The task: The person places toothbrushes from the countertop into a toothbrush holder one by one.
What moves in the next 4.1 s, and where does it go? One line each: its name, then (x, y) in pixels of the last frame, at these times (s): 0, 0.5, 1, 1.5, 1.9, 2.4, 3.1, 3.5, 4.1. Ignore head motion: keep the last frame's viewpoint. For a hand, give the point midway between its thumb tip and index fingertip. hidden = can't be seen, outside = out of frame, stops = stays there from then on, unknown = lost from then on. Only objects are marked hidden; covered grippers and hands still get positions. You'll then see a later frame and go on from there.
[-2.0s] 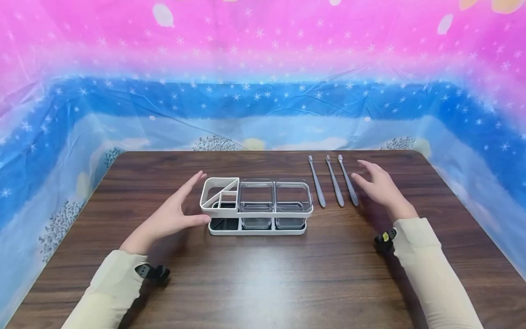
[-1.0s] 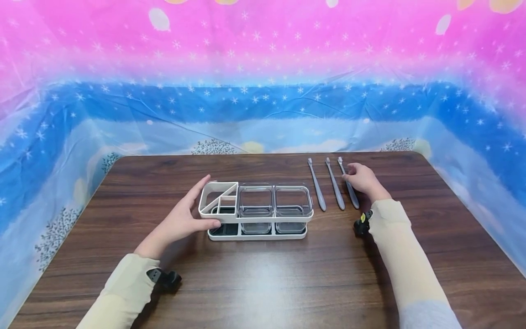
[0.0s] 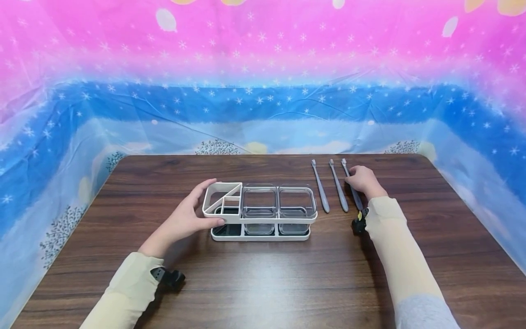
gray toothbrush: (353, 186) (354, 186) (353, 185) (355, 180) (356, 176) (354, 168) (340, 156) (327, 151) (300, 152)
right hand: (340, 173) (340, 173) (341, 174) (342, 167) (344, 163) (341, 154) (325, 142) (312, 138) (285, 137)

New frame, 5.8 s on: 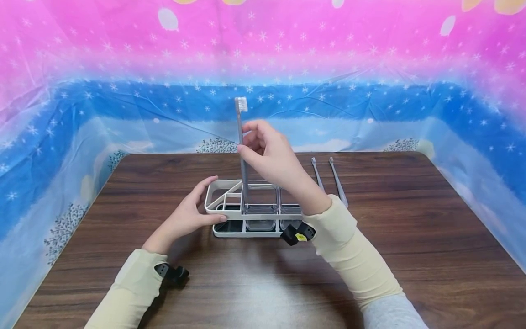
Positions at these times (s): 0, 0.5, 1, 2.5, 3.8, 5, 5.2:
gray toothbrush: (243, 152) (239, 154) (235, 163) (228, 192) stops
right hand: (235, 142) (233, 148) (231, 159) (224, 187) (222, 188) (280, 155) (296, 152)

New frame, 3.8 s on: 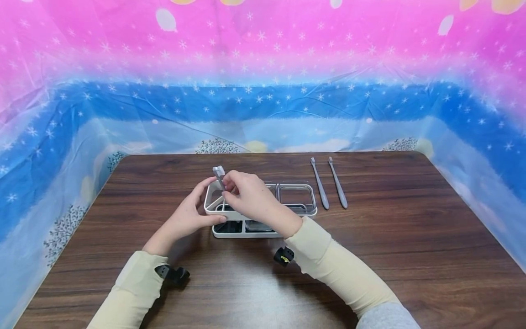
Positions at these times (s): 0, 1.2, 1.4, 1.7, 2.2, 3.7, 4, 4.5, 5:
right hand: (221, 189) (280, 154) (295, 152) (310, 152) (322, 157) (328, 171) stops

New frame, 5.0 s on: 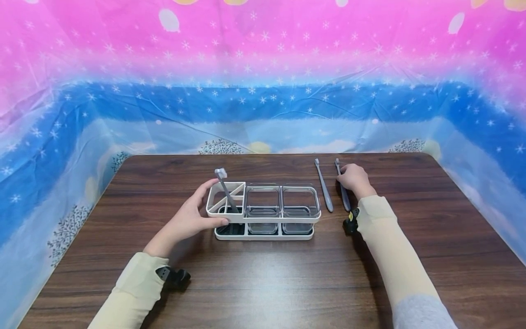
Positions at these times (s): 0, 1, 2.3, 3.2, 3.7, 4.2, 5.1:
gray toothbrush: (343, 185) (346, 174) (324, 147) (273, 152) (260, 152) (252, 160) (242, 181)
right hand: (331, 174) (335, 160) (309, 131) (261, 136) (252, 139) (250, 147) (239, 172)

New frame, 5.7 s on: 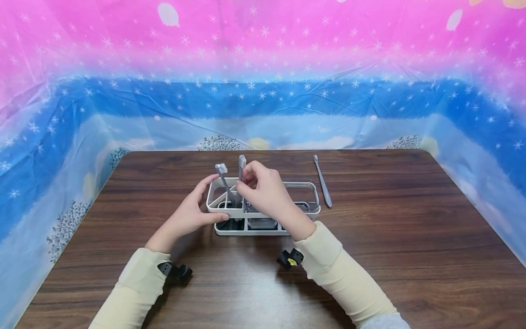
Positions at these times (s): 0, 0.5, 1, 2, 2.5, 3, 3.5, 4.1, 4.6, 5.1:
right hand: (236, 181) (237, 186) (238, 187) (239, 183) (275, 153) (306, 151) (318, 154) (314, 162) (312, 169) (312, 169)

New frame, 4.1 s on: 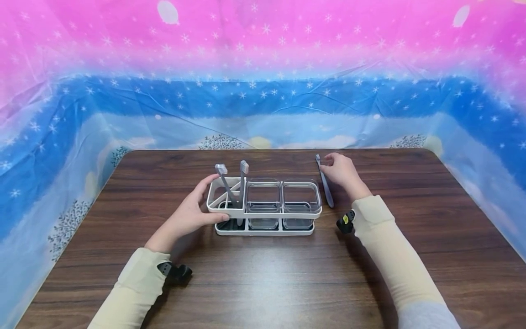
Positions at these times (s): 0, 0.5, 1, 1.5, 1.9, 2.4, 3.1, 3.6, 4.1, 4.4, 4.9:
gray toothbrush: (325, 181) (325, 181) (325, 181) (325, 181) (325, 182) (326, 181) (331, 173) (334, 165) (330, 158) (328, 155) (316, 156)
right hand: (315, 162) (314, 168) (314, 169) (313, 170) (313, 170) (313, 171) (320, 160) (321, 150) (315, 141) (310, 137) (297, 138)

